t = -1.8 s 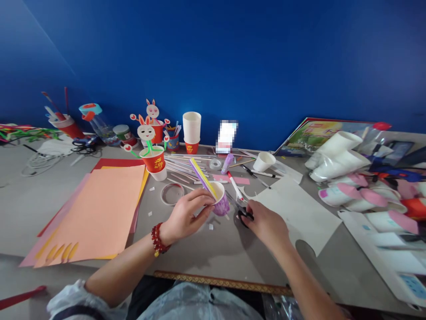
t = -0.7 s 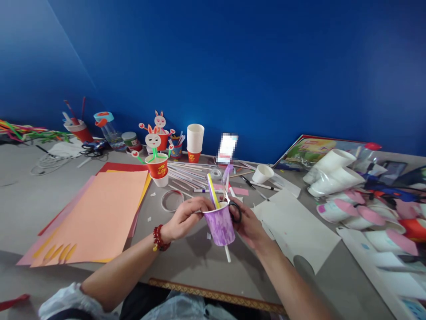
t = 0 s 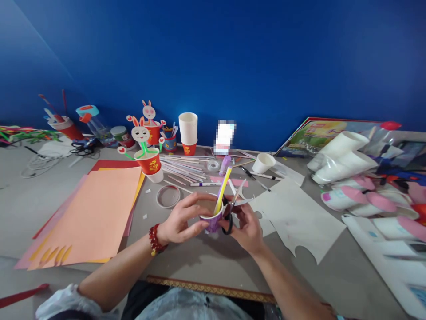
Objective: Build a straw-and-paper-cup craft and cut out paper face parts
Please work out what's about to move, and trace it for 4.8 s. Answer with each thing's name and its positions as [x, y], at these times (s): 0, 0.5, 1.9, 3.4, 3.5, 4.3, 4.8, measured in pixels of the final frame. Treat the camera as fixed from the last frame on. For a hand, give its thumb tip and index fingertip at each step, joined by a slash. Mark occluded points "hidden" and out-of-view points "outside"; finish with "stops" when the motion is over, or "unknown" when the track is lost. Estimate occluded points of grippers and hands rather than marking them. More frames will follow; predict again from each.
purple paper cup with straws: [212, 220] [208, 217] [199, 222] [194, 216] [198, 220] [206, 219] [206, 215]
black-handled scissors: [230, 211] [229, 210] [229, 234] [219, 215] [225, 219] [240, 222] [241, 226]
left hand: [205, 224]/[215, 218] [200, 204]/[207, 211] [205, 200]/[205, 204] [196, 192]/[195, 196] [200, 196]/[199, 201] [206, 208]/[208, 199] [207, 206]/[207, 208]
right hand: [218, 221]/[225, 198] [225, 217]/[223, 198] [235, 255]/[212, 235] [222, 227]/[215, 211] [221, 220]/[214, 214] [228, 211]/[226, 216] [227, 217]/[224, 222]

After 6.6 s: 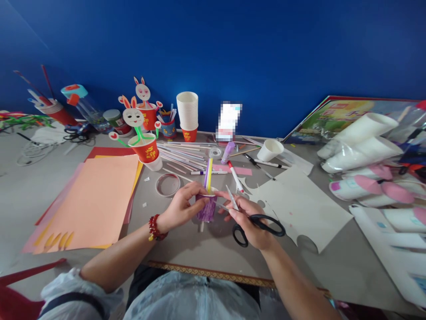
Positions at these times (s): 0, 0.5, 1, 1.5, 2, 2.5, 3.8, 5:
purple paper cup with straws: [206, 207] [206, 205] [207, 203] [204, 202] [204, 181] [212, 194] [206, 190] [204, 183]
black-handled scissors: [244, 217] [245, 219] [240, 217] [238, 224] [239, 210] [243, 216] [241, 214] [239, 208]
left hand: [208, 198]/[208, 201] [207, 202]/[212, 200] [205, 199]/[209, 201] [204, 197]/[207, 199] [204, 193]/[210, 193] [208, 193]/[211, 192] [204, 194]/[207, 196] [205, 195]/[212, 195]
right hand: [229, 208]/[226, 213] [229, 211]/[227, 218] [227, 208]/[225, 214] [225, 213]/[217, 216] [227, 200]/[220, 199] [232, 205]/[224, 209] [226, 204]/[219, 204] [230, 197]/[223, 197]

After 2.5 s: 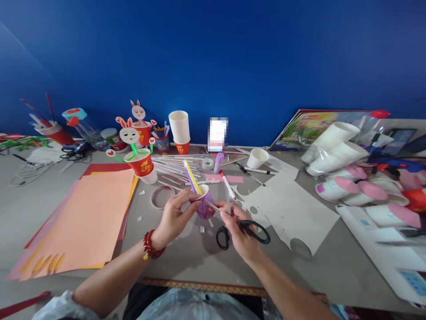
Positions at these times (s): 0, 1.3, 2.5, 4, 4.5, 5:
purple paper cup with straws: [204, 202] [198, 199] [196, 192] [199, 192] [200, 212] [197, 216]
black-handled scissors: [233, 221] [231, 219] [230, 214] hidden [231, 227] [235, 230]
left hand: [200, 201]/[203, 200] [196, 203]/[199, 205] [197, 203]/[204, 203] [200, 203]/[211, 198] [198, 206]/[207, 201] [197, 202]/[201, 202]
right hand: [222, 211]/[216, 216] [217, 211]/[210, 211] [220, 204]/[214, 205] unknown

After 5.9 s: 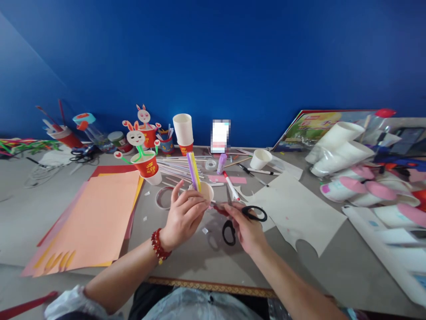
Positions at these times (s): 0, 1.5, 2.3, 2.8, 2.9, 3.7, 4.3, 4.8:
purple paper cup with straws: [203, 195] [214, 187] [211, 185] [209, 186] [211, 187] [205, 197] [207, 200] [202, 196]
black-handled scissors: [236, 214] [235, 221] [236, 216] [237, 215] [239, 218] [241, 218] [243, 218] [250, 216]
left hand: [204, 207]/[212, 206] [207, 203]/[207, 202] [205, 199]/[202, 201] [208, 203]/[206, 204] [205, 200]/[207, 199] [207, 209]/[193, 188] [209, 210]/[193, 193] [200, 201]/[188, 187]
right hand: [225, 204]/[220, 205] [223, 211]/[216, 214] [224, 207]/[218, 212] [226, 204]/[220, 206] [227, 208]/[220, 209] [229, 207]/[222, 211] [233, 207]/[227, 213] [240, 203]/[234, 205]

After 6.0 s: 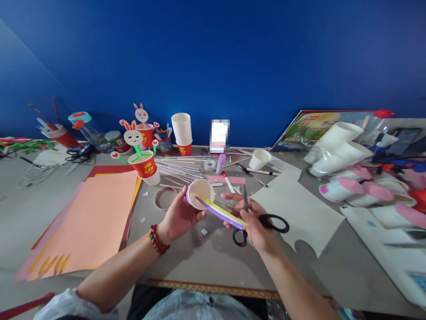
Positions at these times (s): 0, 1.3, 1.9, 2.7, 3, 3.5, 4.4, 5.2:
purple paper cup with straws: [199, 195] [205, 213] [202, 210] [200, 218] [201, 215] [201, 206] [212, 194] [212, 195]
black-handled scissors: [250, 218] [256, 216] [244, 224] [242, 241] [239, 242] [239, 222] [233, 223] [232, 222]
left hand: [189, 187]/[201, 188] [206, 205]/[208, 193] [204, 208]/[205, 190] [207, 206]/[209, 203] [206, 203]/[208, 201] [205, 209]/[200, 189] [207, 205]/[206, 206] [207, 205]/[207, 206]
right hand: [241, 207]/[237, 209] [242, 200]/[236, 204] [227, 215]/[221, 217] [225, 224]/[219, 228] [225, 222]/[220, 227] [225, 214]/[222, 223] [222, 213]/[219, 217] [222, 209]/[214, 216]

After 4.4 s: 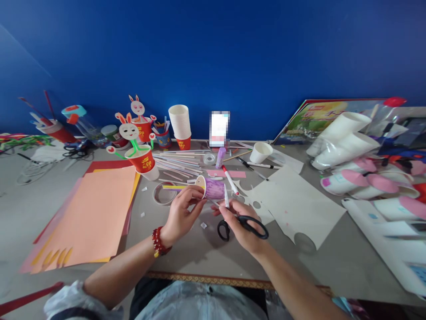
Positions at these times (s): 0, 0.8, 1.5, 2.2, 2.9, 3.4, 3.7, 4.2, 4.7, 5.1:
black-handled scissors: [232, 218] [231, 216] [234, 215] [236, 218] [237, 217] [228, 216] [225, 215] [223, 218] [225, 221] [230, 217]
right hand: [221, 207]/[218, 212] [222, 203]/[213, 210] [221, 207]/[218, 215] [222, 207]/[222, 215] [223, 206]/[220, 217] [220, 203]/[211, 211] [221, 199]/[211, 213] [223, 201]/[208, 213] [221, 204]/[206, 212] [221, 203]/[210, 209]

